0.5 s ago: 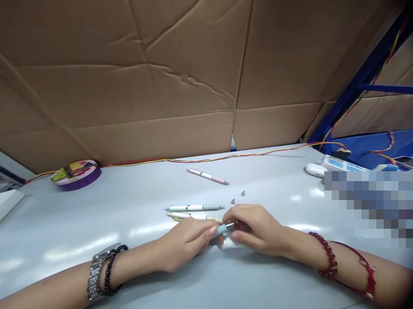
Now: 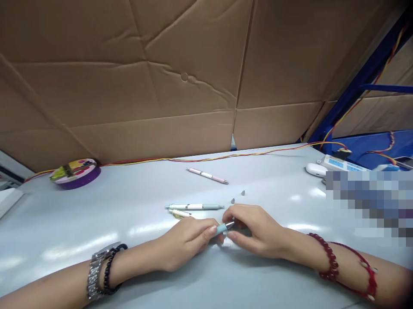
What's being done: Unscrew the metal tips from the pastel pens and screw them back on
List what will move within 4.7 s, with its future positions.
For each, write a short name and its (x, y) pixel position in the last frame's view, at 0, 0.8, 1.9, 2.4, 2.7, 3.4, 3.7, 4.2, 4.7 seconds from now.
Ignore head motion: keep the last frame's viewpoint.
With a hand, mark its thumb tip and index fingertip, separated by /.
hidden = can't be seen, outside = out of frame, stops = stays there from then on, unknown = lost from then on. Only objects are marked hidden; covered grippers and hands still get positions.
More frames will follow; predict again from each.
pastel blue pen: (195, 241) (195, 241) (200, 241) (204, 242) (200, 237) (197, 230) (198, 223) (196, 218) (196, 218)
pastel pink pen: (208, 175) (208, 175) (208, 175) (208, 175) (208, 175) (208, 175) (208, 175) (208, 175) (214, 189)
pastel yellow pen: (194, 219) (194, 219) (194, 219) (194, 219) (203, 222) (200, 219) (200, 212) stops
conical metal pen tip: (230, 224) (230, 227) (253, 195) (244, 200) stops
left hand: (221, 228)/(217, 250) (220, 231)/(220, 249) (219, 242)/(229, 234) (216, 242)/(229, 239) (216, 237)/(229, 234) (215, 235)/(225, 234) (213, 227)/(223, 228) (208, 239)/(215, 249) (220, 261)/(200, 267)
right hand: (227, 232)/(228, 229) (228, 226)/(229, 235) (259, 187)/(263, 205) (248, 201)/(261, 209) (245, 196)/(238, 195) (245, 196)/(242, 200) (248, 200)/(244, 202) (235, 178)/(235, 183) (250, 154)/(248, 176)

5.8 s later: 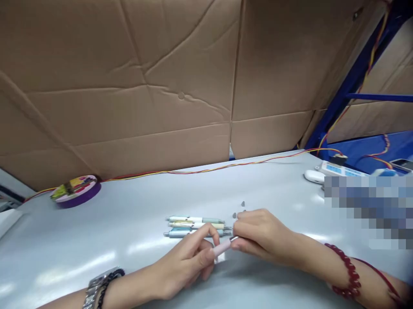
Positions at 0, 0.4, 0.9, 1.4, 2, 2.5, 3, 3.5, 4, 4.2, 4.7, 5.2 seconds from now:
pastel pink pen: (197, 264) (200, 264) (201, 267) (203, 262) (208, 268) (206, 252) (202, 245) (200, 254) stops
conical metal pen tip: (234, 240) (234, 243) (234, 246) (235, 237) hidden hidden hidden (240, 251) (240, 253) (243, 253) (235, 252) (242, 232)
left hand: (222, 249)/(218, 255) (223, 243)/(218, 273) (221, 242)/(216, 277) (223, 248)/(228, 241) (225, 264)/(239, 261) (219, 254)/(222, 253) (216, 247)/(219, 247) (221, 260)/(221, 252) (217, 256)/(225, 250) (219, 256)/(223, 252) (212, 262)/(230, 254) (207, 259)/(227, 255)
right hand: (235, 244)/(242, 245) (234, 246)/(245, 244) (232, 249)/(245, 254) (240, 237)/(240, 238) (256, 201)/(272, 215) (248, 218)/(265, 228) (259, 222)/(263, 228) (245, 254)/(254, 266) (244, 249)/(256, 267) (245, 248)/(257, 265) (238, 254)/(240, 264) (245, 234)/(254, 245)

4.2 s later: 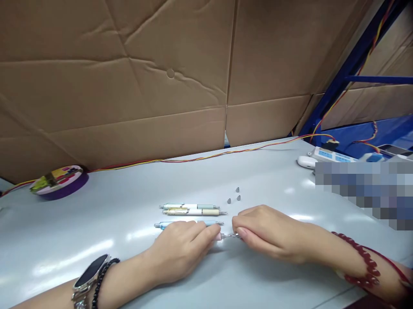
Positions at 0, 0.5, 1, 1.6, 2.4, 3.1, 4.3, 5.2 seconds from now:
pastel pink pen: (192, 238) (194, 240) (193, 239) (194, 241) (191, 245) (191, 233) (191, 233) (189, 263)
conical metal pen tip: (236, 235) (228, 235) (236, 216) (241, 213) stops
conical metal pen tip: (229, 201) (229, 201) (229, 201) (229, 201) (229, 201) (229, 201) hidden (254, 181)
left hand: (213, 239)/(217, 235) (206, 245)/(224, 237) (200, 243)/(220, 238) (203, 243)/(222, 240) (215, 256)/(216, 259) (218, 281)/(198, 288) (215, 264)/(212, 272) (209, 223)/(206, 252)
right hand: (238, 230)/(250, 246) (232, 237)/(233, 245) (239, 217)/(247, 228) (242, 200)/(259, 206) (224, 263)/(236, 258) (243, 260)/(248, 254) (238, 204)/(226, 205) (261, 187)/(256, 184)

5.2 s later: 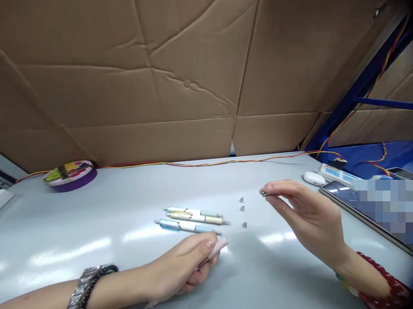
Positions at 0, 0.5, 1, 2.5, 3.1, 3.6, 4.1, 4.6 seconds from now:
pastel pink pen: (192, 269) (183, 263) (187, 271) (189, 276) (189, 278) (189, 279) (190, 279) (194, 265)
conical metal pen tip: (263, 192) (227, 239) (228, 245) (224, 255) (228, 257) (229, 257) (231, 260) (236, 242)
left hand: (215, 230)/(210, 260) (207, 219)/(205, 243) (218, 236)/(200, 274) (225, 257)/(201, 274) (230, 262)/(200, 278) (227, 259)/(199, 276) (229, 267)/(203, 281) (217, 238)/(217, 242)
right hand: (269, 199)/(265, 195) (237, 241)/(226, 244) (233, 247)/(227, 248) (227, 264)/(230, 264) (246, 216)/(258, 244) (246, 215)/(234, 206) (243, 242)/(229, 230) (234, 249)/(225, 243)

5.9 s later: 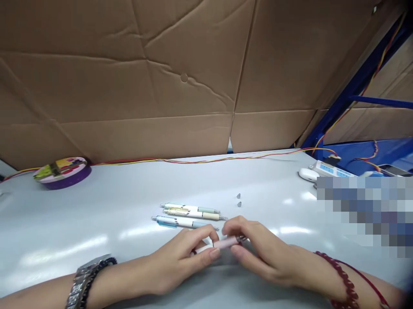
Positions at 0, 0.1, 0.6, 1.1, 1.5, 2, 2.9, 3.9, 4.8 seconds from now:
pastel pink pen: (203, 251) (203, 249) (200, 249) (198, 248) (199, 249) (200, 254) (205, 246) (204, 250) (235, 209)
conical metal pen tip: (242, 239) (243, 234) (239, 232) (235, 230) (236, 232) (237, 233) (238, 235) (241, 240) hidden
left hand: (223, 250)/(217, 257) (221, 247)/(213, 259) (220, 242)/(205, 259) (218, 242)/(203, 259) (218, 244)/(205, 261) (220, 249)/(209, 265) (219, 243)/(206, 262) (221, 249)/(208, 268) (222, 251)/(218, 261)
right hand: (232, 247)/(222, 243) (239, 241)/(233, 244) (235, 240)/(232, 237) (245, 233)/(236, 231) (239, 239)/(232, 238) (241, 240)/(246, 251) (239, 236)/(244, 241) (234, 248)/(243, 251) (268, 180)/(278, 204)

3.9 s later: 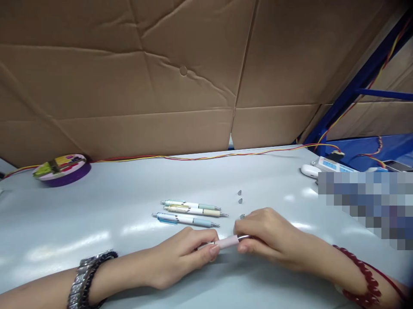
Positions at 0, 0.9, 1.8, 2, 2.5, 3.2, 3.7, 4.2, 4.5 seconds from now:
pastel blue pen: (186, 220) (186, 220) (186, 220) (186, 220) (193, 239) (200, 264) (197, 266) (190, 273) (191, 276)
pastel pink pen: (206, 249) (238, 207) (229, 186) (230, 190) stops
conical metal pen tip: (243, 216) (243, 216) (243, 216) (243, 216) (237, 209) (239, 225) (235, 230) (225, 237) (226, 240)
conical metal pen tip: (243, 238) hidden hidden hidden (256, 193) stops
left hand: (223, 246)/(209, 265) (224, 249)/(219, 258) (213, 248)/(211, 246) (206, 230)/(208, 222) (205, 237)/(209, 241) (218, 236)/(214, 239) (220, 236)/(213, 238) (221, 233)/(210, 236) (226, 242)/(210, 242)
right hand: (236, 246)/(245, 248) (271, 177)/(281, 201) (249, 187)/(252, 196) (244, 203)/(251, 210) (243, 211)/(241, 213) (242, 228)/(242, 227) (241, 232)/(237, 231) (228, 240)/(222, 237) (230, 243)/(231, 255)

